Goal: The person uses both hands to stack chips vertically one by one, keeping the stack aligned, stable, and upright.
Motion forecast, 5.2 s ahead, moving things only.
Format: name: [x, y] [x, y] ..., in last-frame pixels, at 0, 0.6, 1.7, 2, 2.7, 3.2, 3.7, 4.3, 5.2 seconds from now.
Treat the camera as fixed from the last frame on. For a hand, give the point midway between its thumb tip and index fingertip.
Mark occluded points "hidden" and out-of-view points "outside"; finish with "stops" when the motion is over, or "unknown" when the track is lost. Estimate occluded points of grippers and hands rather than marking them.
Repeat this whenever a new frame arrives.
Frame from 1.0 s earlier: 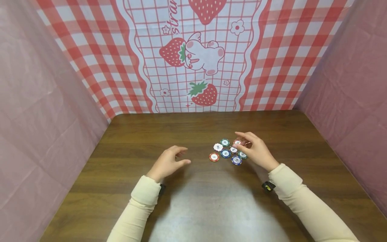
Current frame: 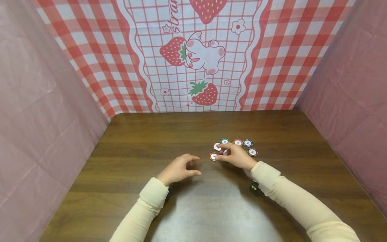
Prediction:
red poker chip: [214, 157] [214, 157] [214, 157] [214, 158] [213, 163] [209, 170] [207, 172] stops
left hand: [204, 165] [206, 168] [207, 169] [207, 169] [208, 169] [209, 171] stops
right hand: [220, 151] [218, 155] [216, 158] [216, 159] [216, 163] [213, 171] [211, 174] [211, 175] [229, 152]

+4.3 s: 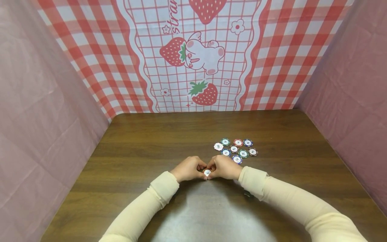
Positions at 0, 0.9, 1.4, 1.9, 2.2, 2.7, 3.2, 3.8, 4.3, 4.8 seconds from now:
right hand: [211, 175] [229, 152] [242, 152] [241, 153] [240, 156] stops

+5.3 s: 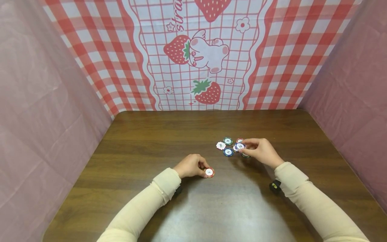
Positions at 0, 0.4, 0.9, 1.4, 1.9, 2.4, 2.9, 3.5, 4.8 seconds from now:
blue poker chip: [239, 146] [236, 145] [223, 153] [214, 162] [212, 165] [210, 169] stops
right hand: [243, 147] [239, 146] [227, 154] [218, 162] [215, 166] [213, 169] [213, 170] stops

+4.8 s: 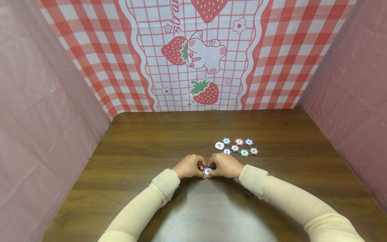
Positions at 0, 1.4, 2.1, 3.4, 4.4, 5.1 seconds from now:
right hand: [211, 173] [236, 145] [254, 139] [256, 149] stops

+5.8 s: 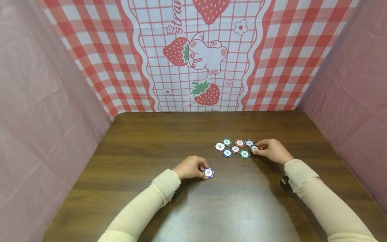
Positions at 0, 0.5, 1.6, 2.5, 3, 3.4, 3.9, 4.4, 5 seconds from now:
black poker chip: [255, 149] [250, 144] [226, 150] [213, 160] [210, 166] [209, 170] stops
right hand: [257, 149] [253, 145] [230, 151] [216, 161] [213, 167] [212, 171] stops

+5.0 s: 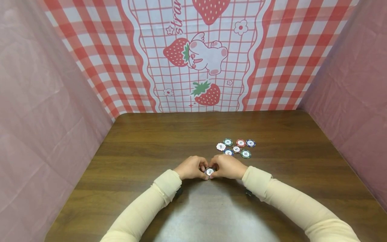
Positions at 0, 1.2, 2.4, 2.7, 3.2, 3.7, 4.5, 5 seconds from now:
right hand: [213, 173] [219, 163] [250, 140] [251, 143] [250, 148] [249, 149] [247, 153] [247, 154]

